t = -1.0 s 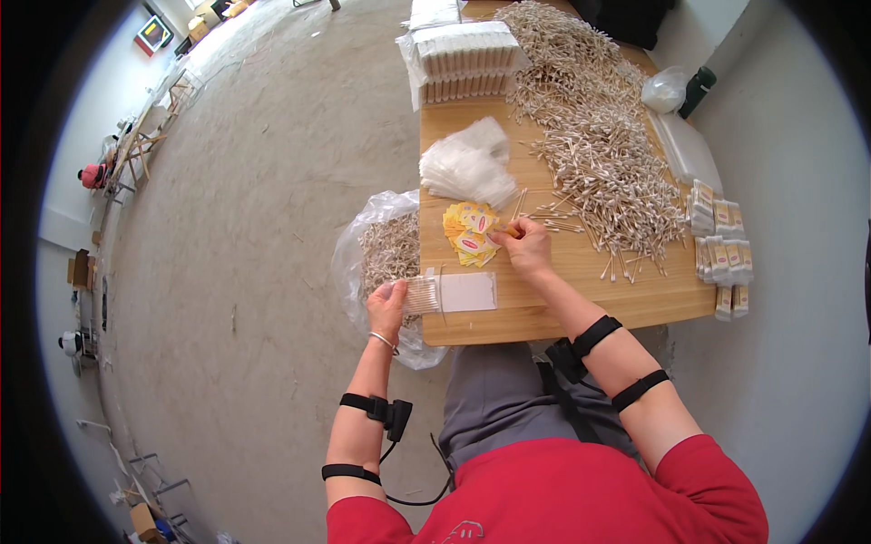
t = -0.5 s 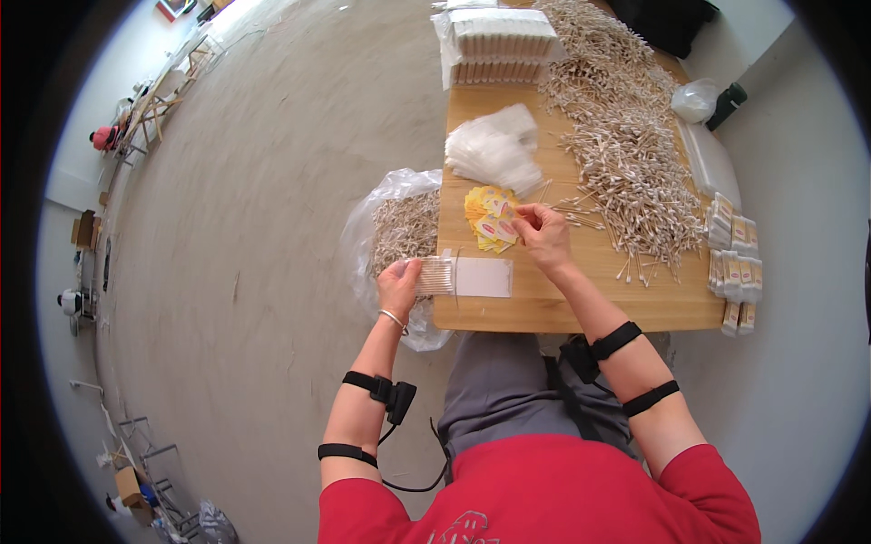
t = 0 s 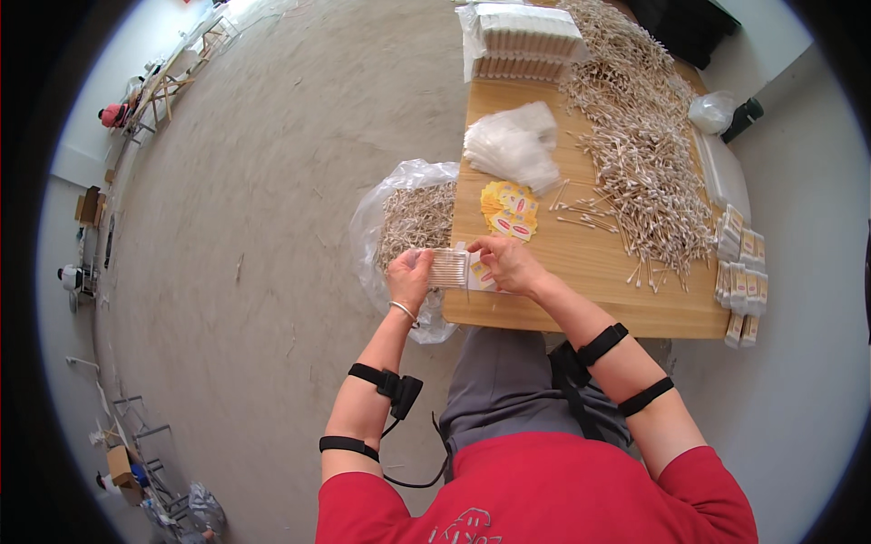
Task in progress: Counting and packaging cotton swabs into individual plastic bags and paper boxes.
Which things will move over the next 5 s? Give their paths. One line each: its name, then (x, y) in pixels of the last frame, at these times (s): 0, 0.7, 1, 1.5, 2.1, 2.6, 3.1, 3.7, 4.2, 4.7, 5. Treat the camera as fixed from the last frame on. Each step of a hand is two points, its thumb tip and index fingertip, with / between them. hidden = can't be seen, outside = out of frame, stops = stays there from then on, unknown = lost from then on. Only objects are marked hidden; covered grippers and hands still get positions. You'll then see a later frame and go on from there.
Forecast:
yellow paper label: (482, 273) (463, 270) (460, 268) (458, 270) (445, 265) stops
small bunch of cotton swabs: (585, 214) (585, 214) (585, 214) (585, 214) (585, 214) (591, 218) (588, 258) (572, 252) (575, 266) stops
left hand: (428, 250)/(432, 256) (430, 249)/(432, 255) (432, 249)/(434, 254) (433, 249)/(435, 254) (434, 247)/(437, 252) (409, 247)/(394, 233) (567, 279)/(578, 262) (570, 278)/(574, 273) (574, 273)/(579, 243) (568, 267)/(574, 256) (570, 267)/(571, 261)
right hand: (478, 265)/(471, 256) (467, 256)/(474, 229) (471, 275)/(485, 259) (470, 268)/(483, 248) (455, 260)/(461, 238) (561, 228)/(565, 210) (591, 281)/(595, 270) (579, 246)/(582, 236) (592, 268)/(593, 249) (616, 279)/(618, 275) (631, 269)/(633, 269)

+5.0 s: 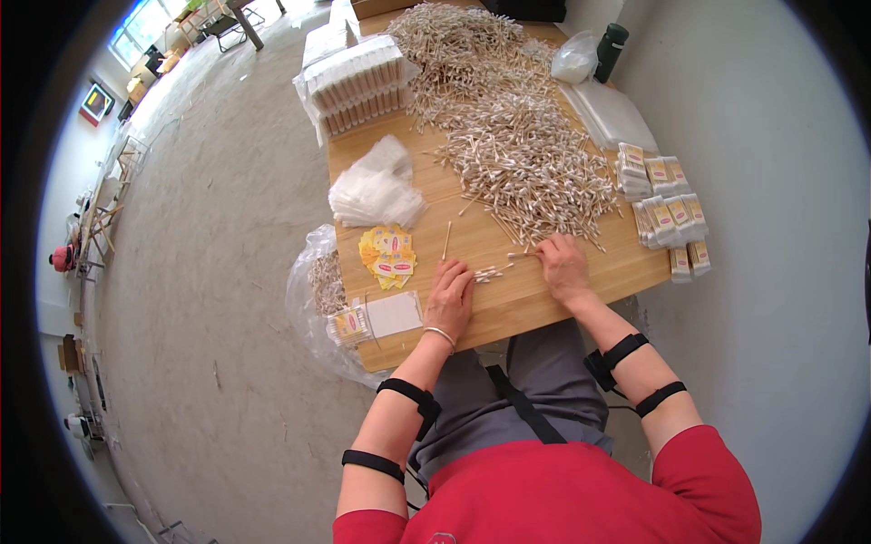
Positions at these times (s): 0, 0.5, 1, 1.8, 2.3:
small bunch of cotton swabs: (485, 275) (479, 278) (485, 275) (476, 276) (464, 289)
left hand: (470, 280)/(469, 273) (472, 284)/(470, 278) (471, 282)/(470, 277) (456, 261)/(459, 252) (452, 277)/(445, 253)
right hand: (537, 254)/(538, 253) (490, 270)/(488, 267) (529, 261)/(529, 258) (495, 263)/(493, 239) (460, 309)/(465, 262)

